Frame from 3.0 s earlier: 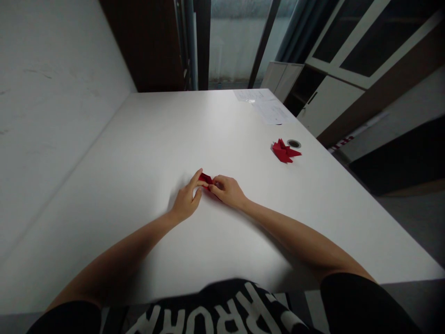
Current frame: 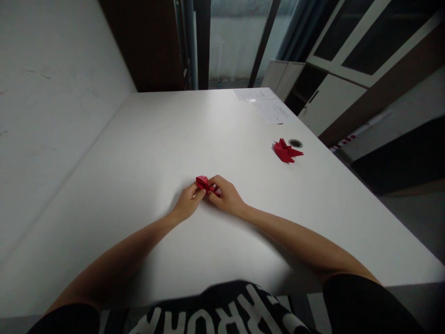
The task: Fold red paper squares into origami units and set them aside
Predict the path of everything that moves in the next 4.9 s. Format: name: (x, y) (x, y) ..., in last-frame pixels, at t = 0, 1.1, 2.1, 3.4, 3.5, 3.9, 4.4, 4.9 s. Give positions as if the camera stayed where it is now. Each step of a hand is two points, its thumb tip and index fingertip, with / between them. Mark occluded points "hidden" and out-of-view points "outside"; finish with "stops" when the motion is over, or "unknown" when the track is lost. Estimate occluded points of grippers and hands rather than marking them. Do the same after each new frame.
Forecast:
left hand: (205, 189)/(208, 189) (201, 189)/(200, 173) (200, 192)/(198, 168) (192, 191)/(200, 185) (195, 192)/(201, 186) (198, 195)/(201, 192) (195, 188)/(193, 193) (198, 186)/(191, 193)
right hand: (210, 194)/(208, 190) (213, 188)/(209, 173) (214, 189)/(206, 178) (217, 190)/(209, 187) (217, 190)/(210, 186) (213, 192)/(210, 190) (213, 188)/(214, 191) (212, 187)/(212, 184)

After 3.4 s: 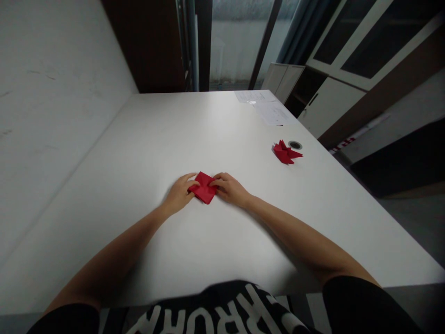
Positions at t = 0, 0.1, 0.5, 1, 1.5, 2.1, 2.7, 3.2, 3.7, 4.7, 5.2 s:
folded red origami paper: (204, 187) (204, 188) (205, 190) (204, 192) (206, 192) (204, 192) (207, 197) (206, 198) (206, 197) (204, 197) (205, 192)
left hand: (192, 191)/(201, 185) (195, 192)/(201, 186) (199, 195)/(201, 192) (195, 188)/(193, 193) (198, 186)/(192, 193) (197, 187)/(202, 178) (201, 190)/(200, 190) (201, 191)/(202, 191) (198, 186)/(197, 186) (199, 183)/(199, 191) (198, 182)/(197, 187)

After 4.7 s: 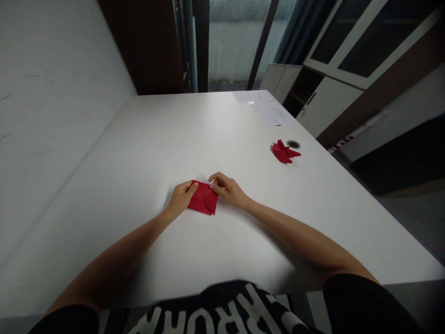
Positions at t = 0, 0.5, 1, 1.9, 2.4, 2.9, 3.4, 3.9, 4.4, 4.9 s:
folded red origami paper: (204, 198) (204, 192) (204, 177) (206, 184) (200, 183) (197, 185) (197, 186) (198, 187) (200, 188) (203, 191)
left hand: (198, 183)/(198, 192) (197, 182)/(196, 188) (194, 180)/(192, 184) (208, 196)/(199, 207) (200, 186)/(200, 190) (199, 184)/(198, 181) (200, 186)/(199, 182) (200, 185)/(198, 181) (201, 186)/(199, 183) (193, 190)/(200, 189)
right hand: (211, 187)/(210, 184) (208, 188)/(209, 186) (212, 181)/(208, 180) (209, 187)/(211, 192) (210, 187)/(209, 192) (210, 189)/(221, 192) (209, 189)/(219, 193) (208, 190)/(213, 195) (205, 195)/(208, 199) (216, 187)/(207, 183)

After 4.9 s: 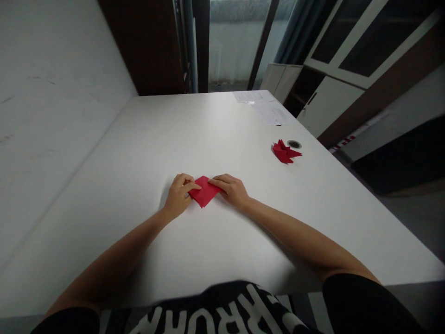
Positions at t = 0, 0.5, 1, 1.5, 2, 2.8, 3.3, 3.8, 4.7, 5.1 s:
folded red origami paper: (204, 191) (204, 194) (203, 187) (203, 184) (204, 186) (206, 183) stops
left hand: (193, 190)/(200, 189) (198, 201)/(204, 194) (195, 195)/(199, 193) (196, 193)/(197, 192) (197, 189)/(198, 186) (202, 194)/(206, 179) (201, 189)/(206, 181) (203, 190)/(204, 178) (204, 197)/(208, 182) (202, 192)/(206, 183)
right hand: (216, 187)/(207, 183) (212, 196)/(207, 189) (212, 193)/(209, 191) (214, 190)/(210, 188) (212, 187)/(212, 184) (211, 190)/(208, 186) (217, 187)/(210, 185) (213, 191)/(205, 188) (218, 192)/(209, 191) (217, 193)/(209, 190)

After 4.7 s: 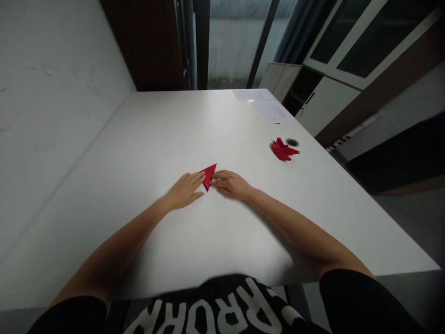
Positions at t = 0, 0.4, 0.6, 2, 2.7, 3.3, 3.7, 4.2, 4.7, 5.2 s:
folded red origami paper: (208, 176) (206, 177) (203, 176) (201, 181) (198, 179) (197, 179) (200, 184) (199, 186) (199, 177) (205, 168)
left hand: (203, 193)/(207, 178) (202, 188)/(206, 179) (201, 187)/(203, 179) (203, 186)/(206, 185) (200, 197)/(206, 187) (198, 208)/(200, 188) (198, 208)/(199, 188) (192, 191)/(197, 190) (192, 182)/(190, 179) (196, 165)/(196, 158)
right hand: (218, 188)/(208, 187) (217, 189)/(209, 185) (216, 187)/(209, 182) (218, 192)/(211, 189) (214, 189)/(209, 184) (207, 184)/(205, 179) (205, 179)/(203, 176) (201, 176)/(200, 175) (204, 176)/(202, 168) (210, 167)/(212, 160)

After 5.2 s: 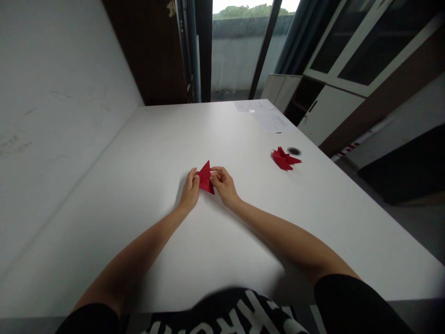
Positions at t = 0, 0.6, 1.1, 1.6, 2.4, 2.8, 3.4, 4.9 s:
folded red origami paper: (205, 178) (204, 181) (204, 181) (202, 181) (201, 184) (202, 188) (208, 186) (204, 182)
left hand: (196, 176)/(197, 169) (203, 180)/(197, 165) (207, 188)/(201, 169) (196, 177)/(198, 179) (196, 177)/(198, 182) (197, 179)/(200, 183) (199, 182)/(203, 173) (202, 188)/(200, 172)
right hand: (210, 177)/(212, 170) (206, 182)/(205, 177) (205, 182)/(204, 179) (208, 178)/(203, 179) (207, 183)/(203, 179) (205, 187)/(202, 183) (209, 187)/(202, 187) (207, 185)/(204, 170)

